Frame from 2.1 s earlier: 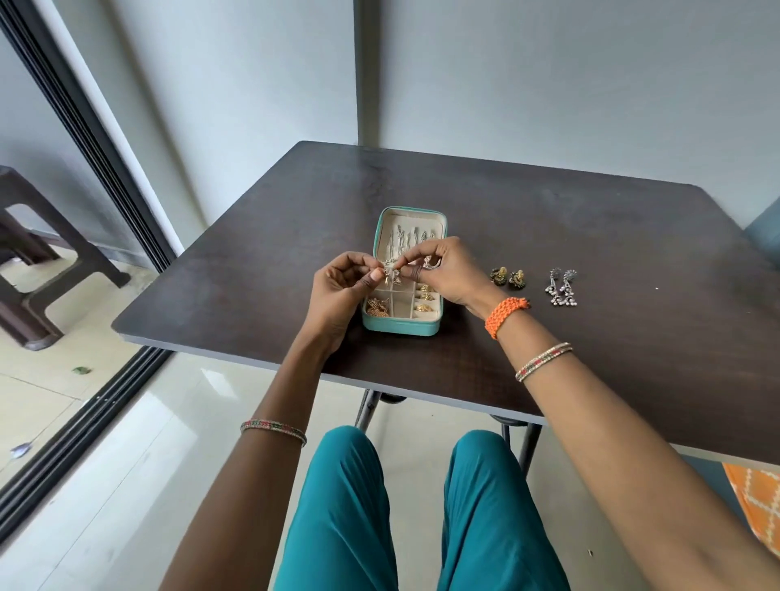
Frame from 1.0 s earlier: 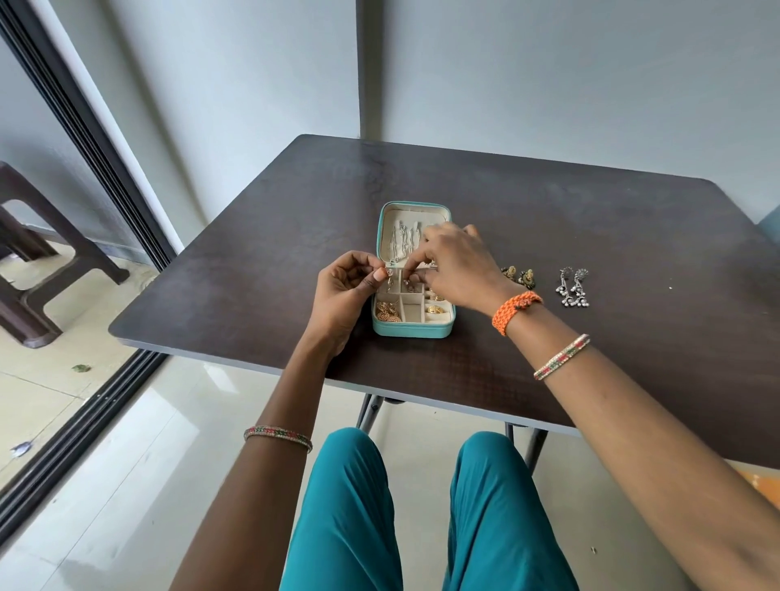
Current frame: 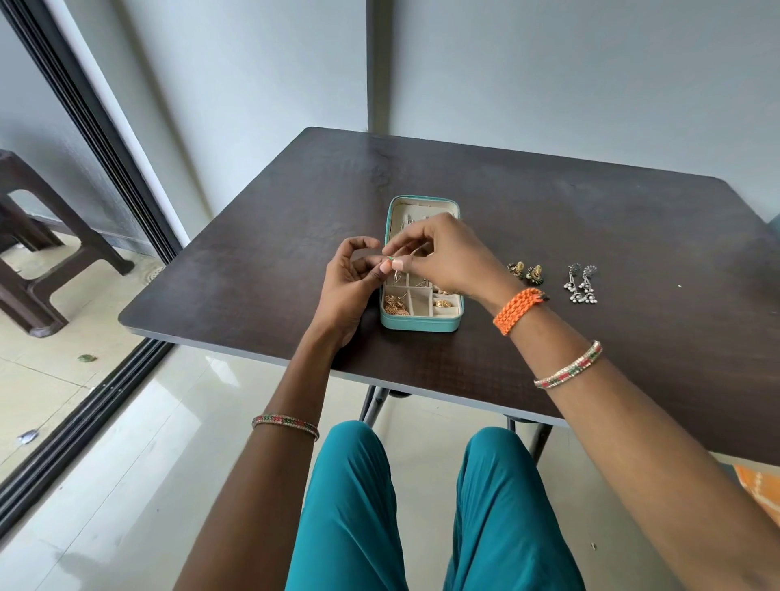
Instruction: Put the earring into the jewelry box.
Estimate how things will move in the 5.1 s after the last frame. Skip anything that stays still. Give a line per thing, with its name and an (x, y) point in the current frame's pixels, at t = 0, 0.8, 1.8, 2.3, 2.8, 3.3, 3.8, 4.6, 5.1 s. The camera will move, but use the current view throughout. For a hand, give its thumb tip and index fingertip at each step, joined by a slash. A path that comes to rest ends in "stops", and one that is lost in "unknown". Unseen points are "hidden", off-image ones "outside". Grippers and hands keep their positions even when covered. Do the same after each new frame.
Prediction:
green and gold earring: (517, 271) (517, 271) (517, 271) (521, 271) (549, 256) (561, 267) (567, 263) (545, 259) (533, 265)
green and gold earring: (534, 274) (534, 274) (530, 271) (542, 277) (578, 275) (581, 274) (587, 264) (563, 258) (553, 263)
left hand: (391, 264)/(380, 245) (389, 277)/(366, 233) (501, 259)/(494, 262) (519, 267)/(506, 265) (550, 255)/(547, 255) (549, 257)/(561, 253) (550, 252)/(561, 253) (535, 250)/(539, 250) (513, 259)/(524, 255)
right hand: (393, 262)/(386, 256) (414, 271)/(410, 268) (528, 266)/(532, 268) (540, 265)/(539, 260) (569, 258)/(566, 245) (581, 258)/(579, 241) (590, 249)/(594, 241) (592, 261)/(556, 238) (588, 271)/(545, 245)

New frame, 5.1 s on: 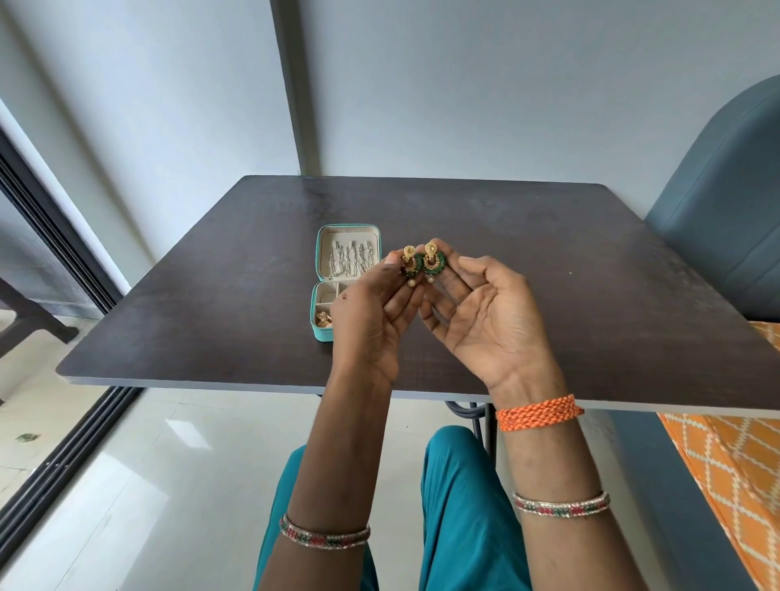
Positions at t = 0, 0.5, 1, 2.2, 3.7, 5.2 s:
green and gold earring: (433, 260) (427, 260) (432, 252) (358, 276) (325, 293) hidden
left hand: (401, 261)/(408, 256) (378, 266)/(407, 260) (403, 260)/(413, 251) (322, 282)/(324, 285) (299, 288)/(304, 290) (479, 268)/(482, 266)
right hand: (458, 262)/(425, 247) (461, 257)/(420, 243) (467, 252)/(427, 238) (358, 276)/(354, 268) (321, 290)/(317, 285) (498, 270)/(493, 265)

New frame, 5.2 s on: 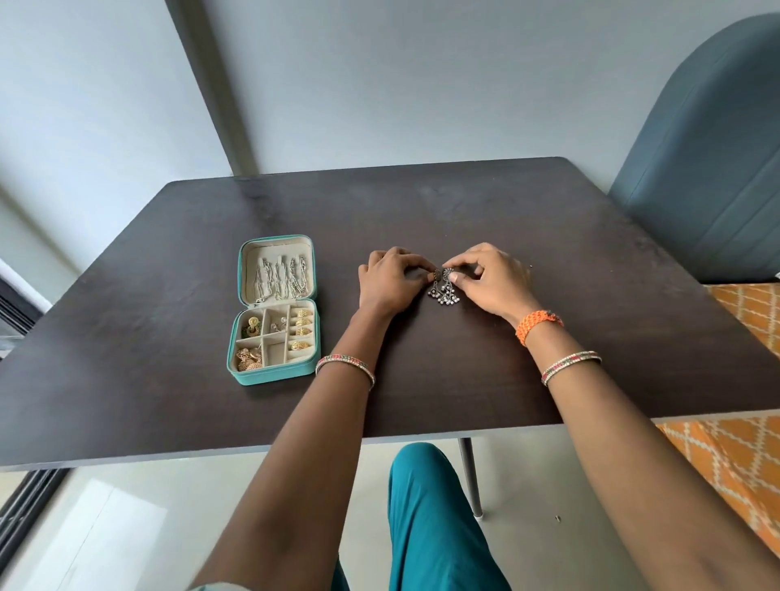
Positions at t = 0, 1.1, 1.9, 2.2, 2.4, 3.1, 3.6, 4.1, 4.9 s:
silver dangling earring: (436, 286) (422, 265) (340, 256) (331, 261) (303, 258) (316, 247) (284, 238) (268, 248) (314, 310)
silver dangling earring: (448, 288) (434, 265) (368, 263) (329, 276) (311, 277) (322, 246) (291, 246) (281, 256) (324, 304)
left hand: (430, 272)/(435, 268) (411, 238)/(416, 241) (345, 226)/(345, 227) (342, 230)/(346, 232) (334, 223)/(333, 222) (339, 211)/(348, 212) (321, 189)/(315, 195) (305, 198)/(308, 194) (315, 283)/(319, 288)
right hand: (451, 273)/(446, 266) (431, 232)/(425, 227) (368, 219)/(370, 218) (361, 226)/(347, 219) (358, 241)/(336, 222) (336, 198)/(319, 190) (320, 187)/(306, 171) (316, 194)/(300, 174) (332, 273)/(326, 282)

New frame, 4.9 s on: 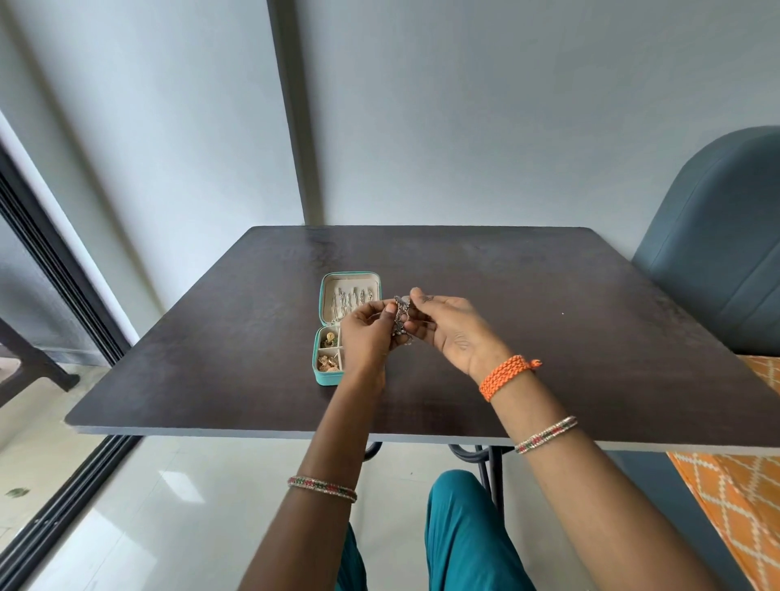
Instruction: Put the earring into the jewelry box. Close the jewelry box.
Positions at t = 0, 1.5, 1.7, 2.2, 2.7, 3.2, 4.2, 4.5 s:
teal jewelry box: (338, 334) (338, 334) (338, 334) (338, 334) (345, 334) (342, 347) (344, 350) (336, 357)
silver dangling earring: (396, 322) (342, 357) (344, 359) (346, 360) hidden hidden hidden hidden
silver dangling earring: (406, 317) (352, 356) (352, 358) (353, 360) hidden hidden hidden hidden
left hand: (392, 304)/(398, 308) (337, 343)/(339, 342) (334, 342)/(334, 342) (337, 341)/(331, 344) (315, 298)/(324, 299) (298, 347)/(316, 316) (301, 343)/(292, 366) (325, 391)/(325, 413)
right hand: (407, 298)/(402, 304) (353, 344)/(347, 340) (353, 343)/(351, 337) (355, 340)/(359, 341) (380, 291)/(373, 290) (372, 328)/(369, 320) (348, 368)/(351, 313) (338, 366)/(356, 310)

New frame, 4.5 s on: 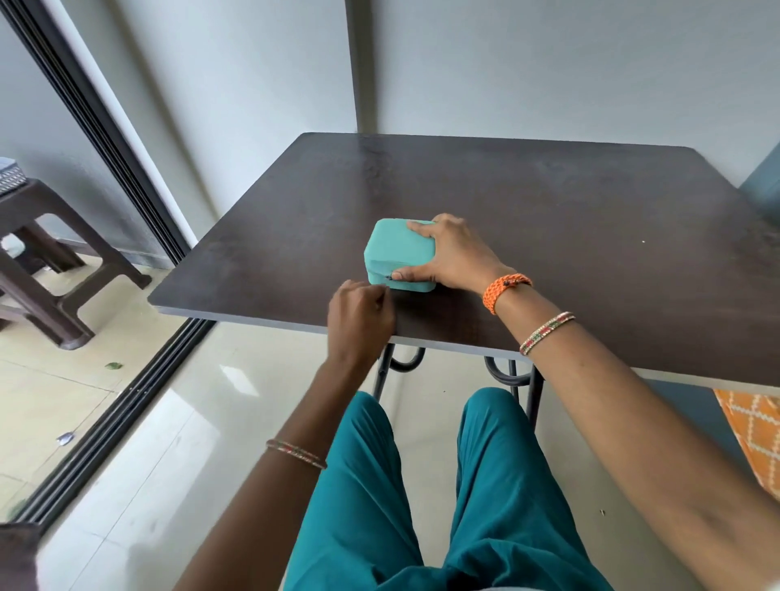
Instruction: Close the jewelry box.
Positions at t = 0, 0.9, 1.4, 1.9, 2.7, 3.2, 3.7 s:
teal jewelry box: (400, 255) (408, 249) (407, 255) (406, 253) (404, 254) (393, 207) (379, 154)
left hand: (379, 297)/(378, 318) (381, 242)/(384, 236) (378, 240)/(380, 231) (377, 241)/(378, 227) (370, 237)/(374, 265) (364, 201)/(371, 200) (359, 148)/(364, 156)
right hand: (393, 274)/(413, 220) (393, 276)/(405, 283) (454, 272)/(459, 283) (446, 232)/(451, 232) (441, 257)/(437, 247) (442, 176)/(423, 200) (400, 133)/(389, 153)

